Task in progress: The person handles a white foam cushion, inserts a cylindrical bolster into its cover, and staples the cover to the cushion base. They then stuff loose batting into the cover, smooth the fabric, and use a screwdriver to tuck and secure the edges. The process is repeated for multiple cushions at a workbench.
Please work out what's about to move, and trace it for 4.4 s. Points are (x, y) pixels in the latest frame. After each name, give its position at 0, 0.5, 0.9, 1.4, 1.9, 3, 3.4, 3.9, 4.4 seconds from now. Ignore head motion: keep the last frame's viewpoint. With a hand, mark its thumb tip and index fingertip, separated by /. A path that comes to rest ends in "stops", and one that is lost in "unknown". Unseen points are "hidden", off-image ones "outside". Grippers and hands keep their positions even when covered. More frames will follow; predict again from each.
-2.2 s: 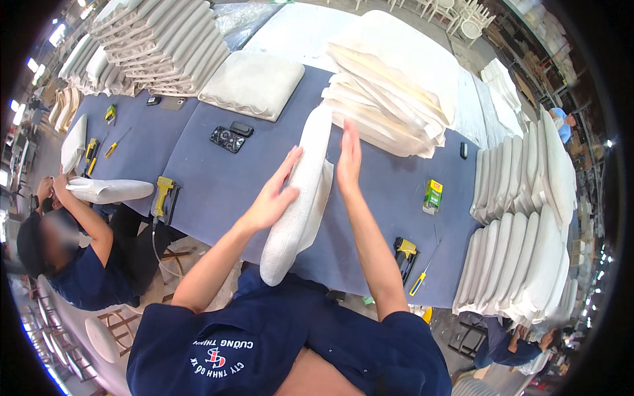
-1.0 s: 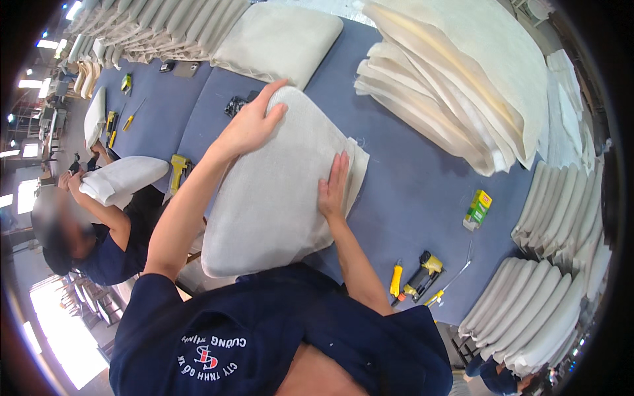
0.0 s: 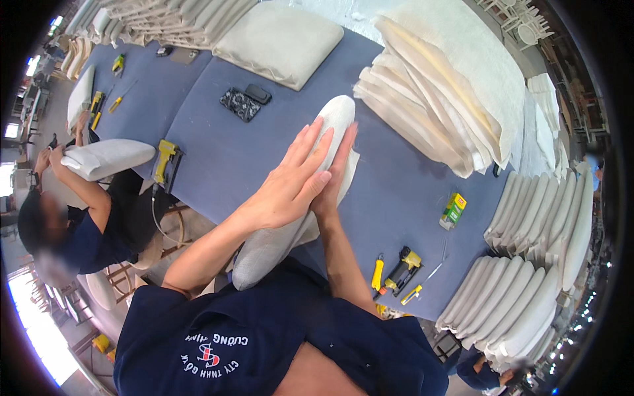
white fabric-covered seat cushion: (302, 188) (309, 197) (313, 193) (312, 193) (310, 206) (330, 209) (309, 210) (276, 177) (293, 179)
left hand: (323, 180)/(328, 132) (305, 182)/(322, 141) (302, 251)/(307, 196) (275, 212)/(291, 182) (267, 227)/(287, 200) (311, 282)/(313, 218) (266, 237)/(283, 211) (230, 230)/(209, 186) (231, 180)/(257, 157)
right hand: (331, 159)/(347, 130) (352, 190)/(351, 171) (310, 218)/(328, 173) (316, 228)/(333, 206) (301, 269)/(334, 224) (329, 243)/(341, 220) (285, 271)/(319, 228) (252, 239)/(270, 208) (310, 222)/(324, 204)

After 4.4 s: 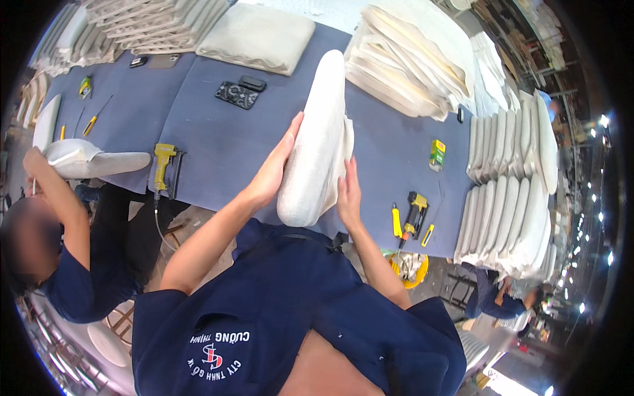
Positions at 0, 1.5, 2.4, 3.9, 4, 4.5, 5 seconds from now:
white fabric-covered seat cushion: (317, 144) (330, 151) (349, 199) (348, 189) (338, 188) (337, 184) (329, 188)
yellow and black pneumatic staple gun: (414, 215) (414, 215) (414, 215) (414, 213) (418, 212) (394, 261) (383, 227)
left hand: (293, 132)/(301, 116) (348, 196)/(329, 137) (309, 223)/(293, 227) (372, 136)/(373, 126) (372, 130)/(371, 121) (369, 201)/(377, 184) (345, 259)/(364, 239)
right hand: (342, 178)/(347, 161) (349, 175)/(340, 174) (336, 263)/(328, 273) (403, 220)/(419, 216) (410, 218)/(422, 215) (384, 263)/(383, 260) (376, 224)/(375, 230)

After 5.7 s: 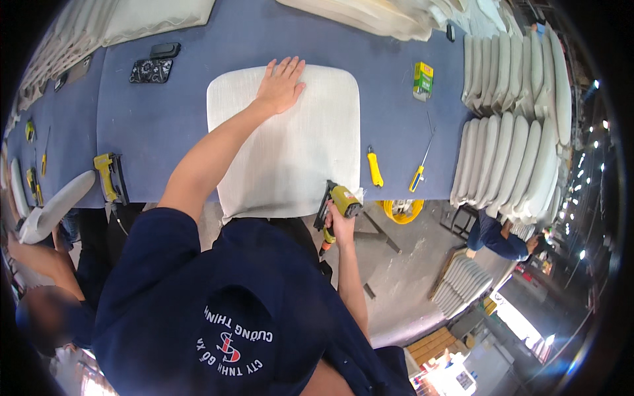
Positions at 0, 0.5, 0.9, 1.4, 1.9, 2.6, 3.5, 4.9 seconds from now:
white fabric-covered seat cushion: (285, 141) (282, 141) (279, 142) (275, 138) (278, 138) (307, 151) (350, 107) (285, 149)
yellow and black pneumatic staple gun: (337, 208) (315, 192) (307, 203) (283, 196) (306, 205) (396, 156) stops
left hand: (302, 83)/(302, 64) (279, 221)/(292, 198) (251, 106)/(260, 85) (250, 186)/(253, 157) (220, 126)/(225, 113) (218, 165)/(208, 122) (340, 211)/(302, 150) (192, 157)/(182, 137)
right hand: (330, 203)/(329, 204) (306, 187)/(306, 188) (299, 199)/(301, 199) (273, 197)/(275, 196) (295, 207)/(301, 210) (399, 132)/(392, 126) (386, 129)/(366, 97) (351, 150)/(358, 140)

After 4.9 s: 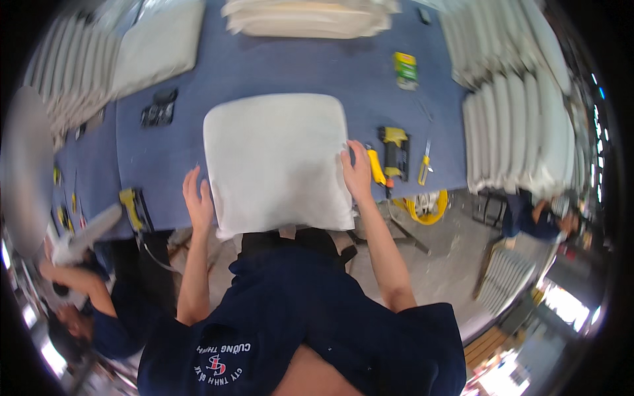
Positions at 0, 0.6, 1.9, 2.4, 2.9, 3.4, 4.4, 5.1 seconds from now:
white fabric-covered seat cushion: (279, 163) (276, 162) (256, 172) (270, 208) (267, 201) (279, 190) (286, 182) (290, 174)
left hand: (201, 183)/(190, 167) (282, 244)/(276, 239) (264, 249)/(259, 244) (240, 233)/(243, 225) (227, 213)/(216, 203) (233, 226)/(235, 221) (338, 211)/(343, 205) (346, 189)/(336, 179)
right hand: (343, 153)/(349, 142) (333, 178)/(344, 158) (323, 193)/(321, 186) (332, 237)/(322, 240) (341, 235)/(335, 232) (354, 225)/(347, 211) (339, 219)/(342, 210) (356, 214)/(349, 213)

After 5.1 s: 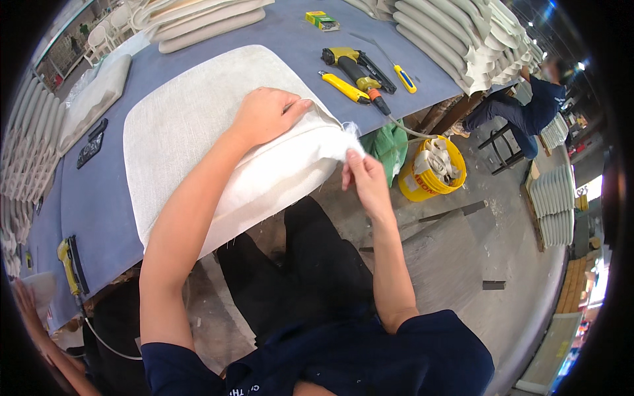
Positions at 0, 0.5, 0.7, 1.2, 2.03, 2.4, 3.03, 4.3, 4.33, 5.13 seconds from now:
white fabric-covered seat cushion: (230, 144) (231, 146) (232, 148) (236, 148) (231, 153) (233, 146) (233, 147) (224, 158) (225, 160) (209, 167)
wad of white batting: (350, 148) (340, 195) (355, 193) (314, 214) (288, 254) (289, 190) (292, 181) (282, 222) (281, 219) (253, 207)
left hand: (309, 104)/(291, 112) (309, 103)/(294, 112) (310, 104)/(293, 113) (309, 102)/(292, 110) (312, 104)/(299, 106) (313, 101)/(299, 106) (316, 103)/(303, 108) (184, 127)/(175, 138) (183, 127)/(175, 139) (155, 176)/(158, 174)
right hand: (352, 148)/(344, 162) (341, 193)/(347, 209) (361, 187)/(353, 180) (312, 208)/(319, 222) (297, 251)/(282, 239) (279, 163)/(293, 183) (273, 173)/(285, 181) (257, 189)/(276, 195) (253, 185)/(274, 194) (229, 186)/(250, 191)

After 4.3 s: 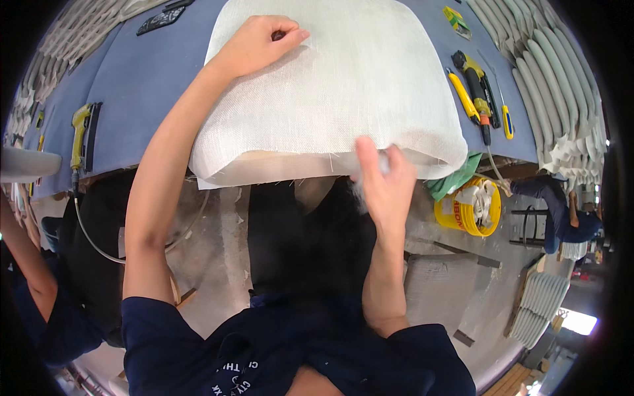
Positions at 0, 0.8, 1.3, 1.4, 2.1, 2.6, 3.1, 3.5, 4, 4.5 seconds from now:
wad of white batting: (365, 185) (342, 157) (339, 201) (336, 181) (307, 210) (266, 259) (231, 239) (218, 176) (220, 245) (254, 274)
left hand: (302, 37)/(283, 44) (257, 69)/(258, 69) (257, 60)/(264, 69) (259, 60)/(265, 67) (256, 63)/(262, 69) (254, 62)/(261, 70) (242, 54)/(252, 60) (244, 50)/(252, 57) (243, 53)/(251, 61) (219, 59)/(223, 53)
right hand: (357, 138)/(367, 157) (332, 125)/(344, 140) (344, 179)/(326, 164) (336, 140)/(320, 157) (302, 174)/(283, 170) (267, 229)/(245, 218) (218, 223)/(224, 233) (211, 128)/(221, 155) (197, 221)/(181, 222) (242, 240)/(242, 250)

